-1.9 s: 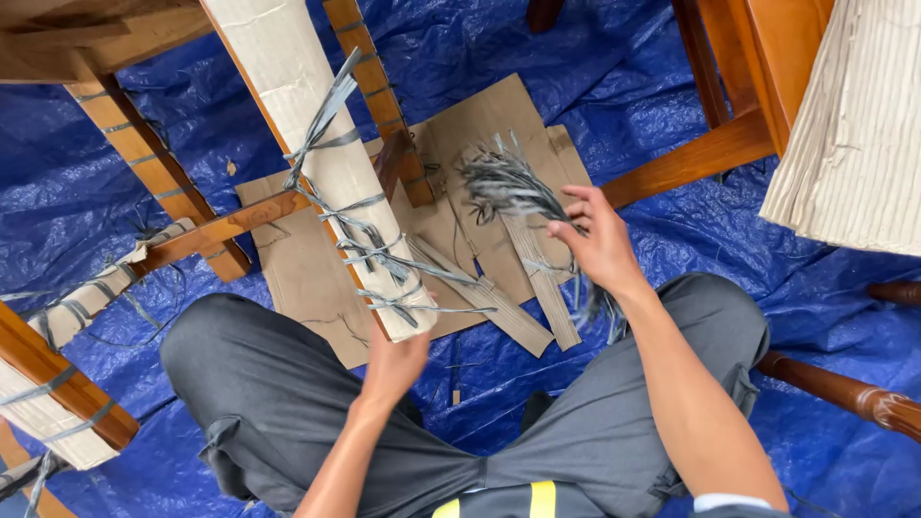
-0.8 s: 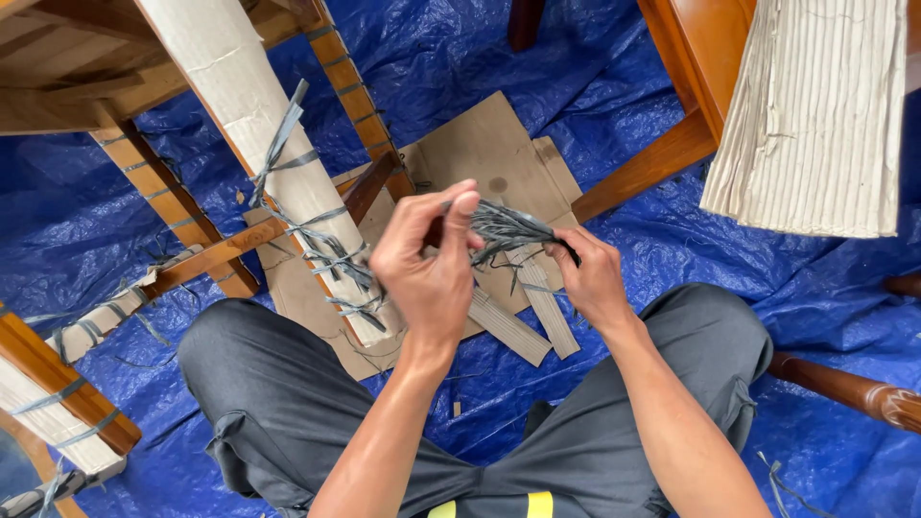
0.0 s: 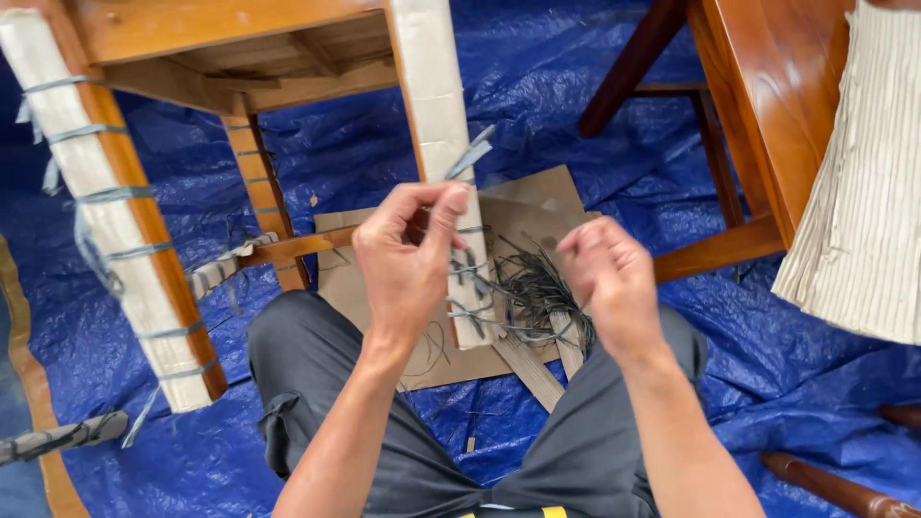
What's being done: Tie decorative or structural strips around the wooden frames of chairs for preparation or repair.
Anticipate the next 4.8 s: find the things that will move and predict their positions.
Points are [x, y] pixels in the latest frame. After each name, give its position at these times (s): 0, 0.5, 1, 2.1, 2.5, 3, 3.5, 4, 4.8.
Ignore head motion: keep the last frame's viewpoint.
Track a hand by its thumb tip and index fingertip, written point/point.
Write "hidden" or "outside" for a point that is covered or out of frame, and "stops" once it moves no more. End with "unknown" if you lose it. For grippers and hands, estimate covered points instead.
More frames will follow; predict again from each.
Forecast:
single grey plastic strip: [504, 199] [494, 153] [447, 172] [488, 187] [488, 175] [476, 185] [485, 194] [464, 198] [469, 185]
left hand: [462, 191]/[465, 198] [438, 157]/[445, 163] [435, 175]/[443, 172] [482, 208]/[492, 206] [483, 162]/[485, 165] [470, 172]/[482, 218] [437, 189]/[454, 201] [454, 209]/[455, 215] [463, 196]/[461, 195]
right hand: [592, 230]/[561, 249] [532, 145]/[519, 155] [495, 164]/[490, 172] [494, 179]/[483, 173] [479, 182]/[485, 202] [479, 186]/[474, 191] [517, 191]/[517, 198] [471, 181]/[475, 182] [473, 177]/[476, 188]

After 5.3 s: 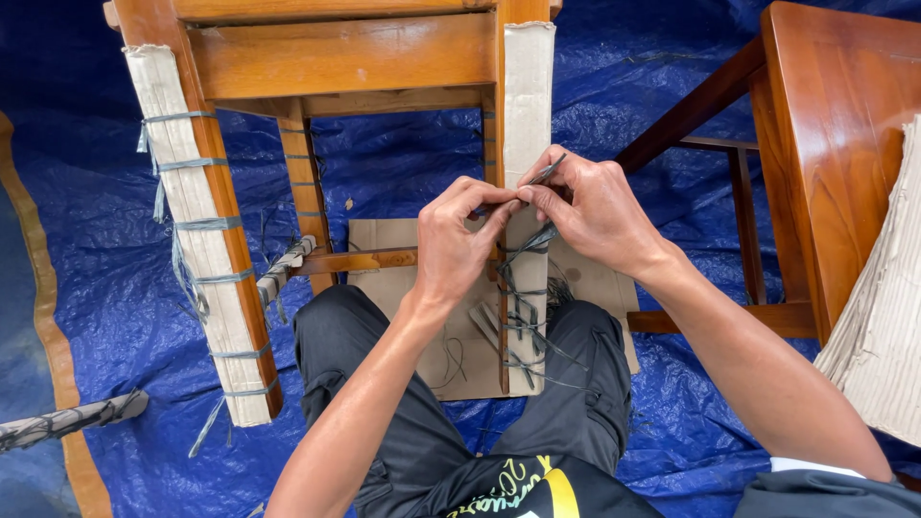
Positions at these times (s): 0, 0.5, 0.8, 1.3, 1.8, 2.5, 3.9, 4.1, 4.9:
bundle of grey plastic strips: [558, 292] [558, 292] [558, 292] [558, 292] [558, 292] [558, 292] [684, 289] [664, 295] [582, 286]
single grey plastic strip: [518, 194] [516, 194] [517, 195] [515, 198] [518, 202] [536, 232] stops
left hand: [518, 204]/[515, 199] [514, 196]/[511, 192] [513, 196]/[510, 192] [527, 211]/[515, 205] [517, 214]/[512, 209] [494, 235]/[483, 211] [462, 333]/[464, 323] [544, 277]/[552, 266] [616, 198]/[600, 205]
right hand: [523, 192]/[524, 193] [527, 193]/[520, 191] [526, 202]/[522, 200] [531, 201]/[525, 211] [529, 188]/[504, 176] [658, 206]/[680, 182] [650, 303]/[648, 295] [624, 305]/[625, 303] [560, 297]/[557, 295]

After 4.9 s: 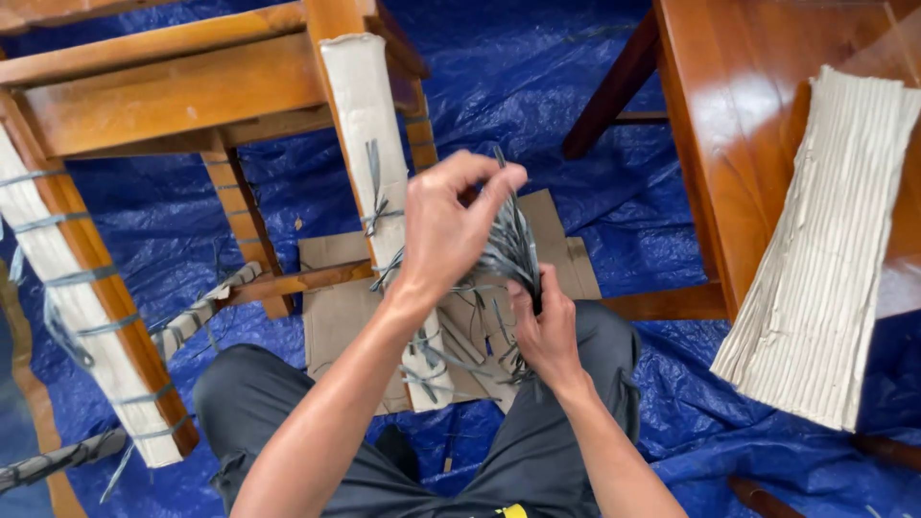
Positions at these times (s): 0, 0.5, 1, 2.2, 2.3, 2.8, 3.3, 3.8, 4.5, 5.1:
bundle of grey plastic strips: [518, 266] [517, 362] stops
single grey plastic strip: [507, 180] [507, 135] [462, 178] [432, 149] [430, 145] [431, 138] [439, 155] [444, 142] [426, 148] [429, 125]
left hand: [525, 175]/[514, 184] [517, 116]/[529, 124] [404, 180]/[419, 186] [415, 174]/[424, 168] [423, 171]/[432, 168] [415, 106]/[424, 114] [426, 142]/[424, 156] [422, 139]/[427, 141] [406, 160]/[410, 170] [439, 143]/[422, 110]
right hand: [514, 279]/[514, 278] [595, 236]/[610, 174] [510, 169]/[509, 183] [445, 146]/[443, 144] [432, 141]/[431, 134] [435, 140]/[427, 154] [452, 133]/[450, 141] [458, 138]/[464, 141] [435, 115]/[444, 125] [430, 121]/[440, 143]

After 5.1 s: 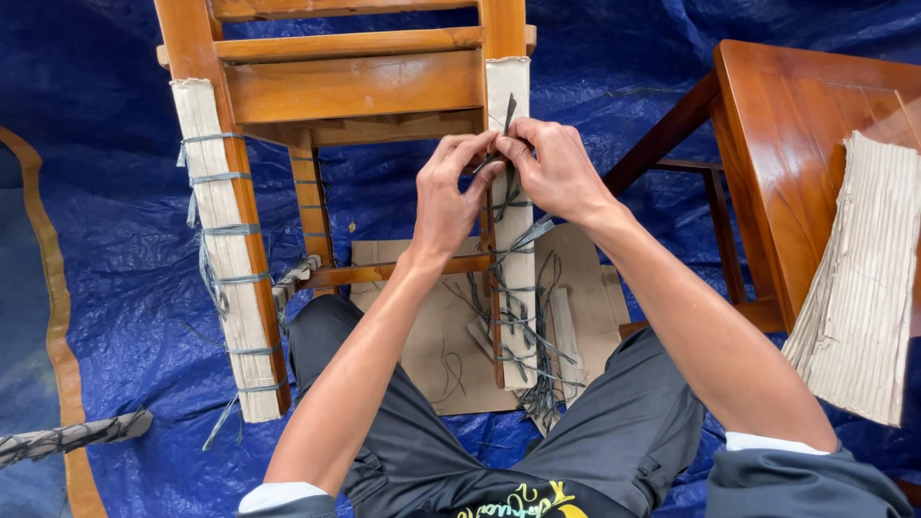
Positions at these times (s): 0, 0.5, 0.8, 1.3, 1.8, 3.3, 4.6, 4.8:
bundle of grey plastic strips: [543, 364] [543, 364] [543, 364] [543, 364] [543, 364] [543, 364] [605, 298] [603, 294]
single grey plastic strip: [502, 144] [497, 149] [506, 148] [504, 155] [500, 157] [516, 161] stops
left hand: [505, 161]/[497, 131] [517, 172]/[491, 122] [499, 156]/[501, 148] [502, 156]/[499, 151] [485, 154]/[490, 138] [470, 207]/[457, 182] [481, 332]/[482, 318] [600, 327]/[601, 317]
right hand: [501, 141]/[505, 162] [502, 145]/[508, 159] [508, 143]/[507, 158] [508, 145]/[515, 145] [513, 160]/[515, 164] [633, 205]/[636, 199] [589, 327]/[600, 319] [592, 331]/[601, 313]

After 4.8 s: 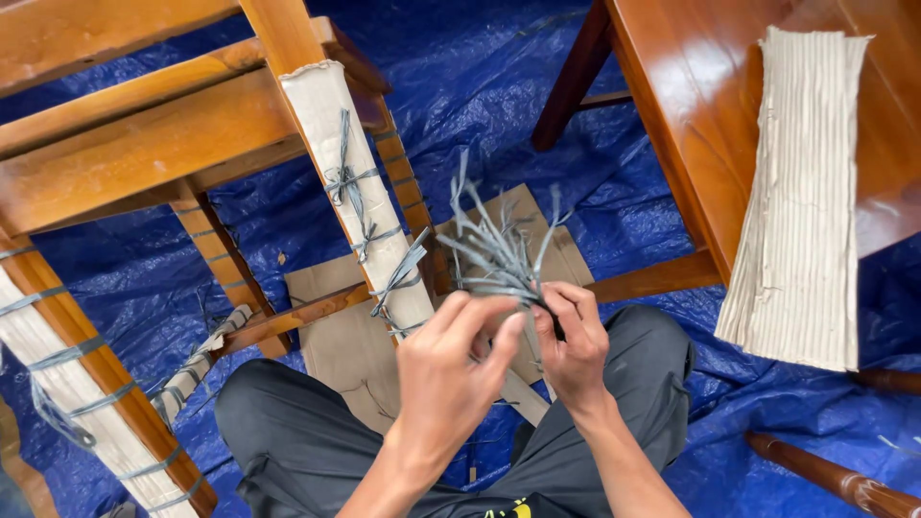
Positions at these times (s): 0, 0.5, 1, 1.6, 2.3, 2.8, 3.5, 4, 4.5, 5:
bundle of grey plastic strips: [518, 276] [506, 286] [503, 292] [451, 381] stops
single grey plastic strip: hidden hidden [421, 176] [470, 174] [381, 133] [374, 94] [332, 43] [339, 92] [343, 83] [357, 80]
left hand: [515, 320]/[513, 308] [539, 287]/[518, 299] [441, 211]/[454, 201] [488, 245]/[482, 251] [365, 138]/[375, 148] [291, 116]/[300, 117] [330, 43]/[319, 40] [322, 72]/[335, 65] [320, 88]/[321, 92] [323, 112]/[320, 118]
right hand: [535, 308]/[538, 287] [528, 311]/[531, 299] [522, 291]/[525, 282] [467, 209]/[453, 210] [414, 144]/[406, 140] [427, 65]/[438, 80] [343, 77]/[335, 86] [354, 82]/[335, 75] [353, 82]/[346, 80] [371, 57]/[368, 70]

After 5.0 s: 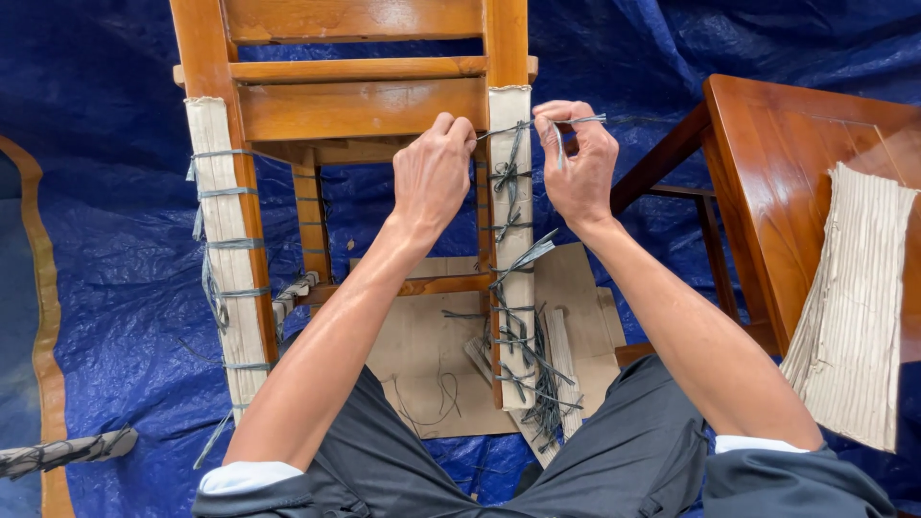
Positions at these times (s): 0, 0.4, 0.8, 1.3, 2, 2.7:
single grey plastic strip: [515, 127] [503, 121] [508, 107] [501, 128] [509, 126] [501, 124]
left hand: [469, 140]/[464, 143] [494, 125]/[485, 132] [501, 96]/[502, 86] [463, 99]/[476, 111] [502, 130]/[494, 106] [490, 118]/[490, 118]
right hand: [543, 115]/[535, 124] [498, 117]/[507, 124] [504, 109]/[499, 121] [504, 117]/[505, 127] [516, 124]/[510, 112] [502, 121]/[510, 119]

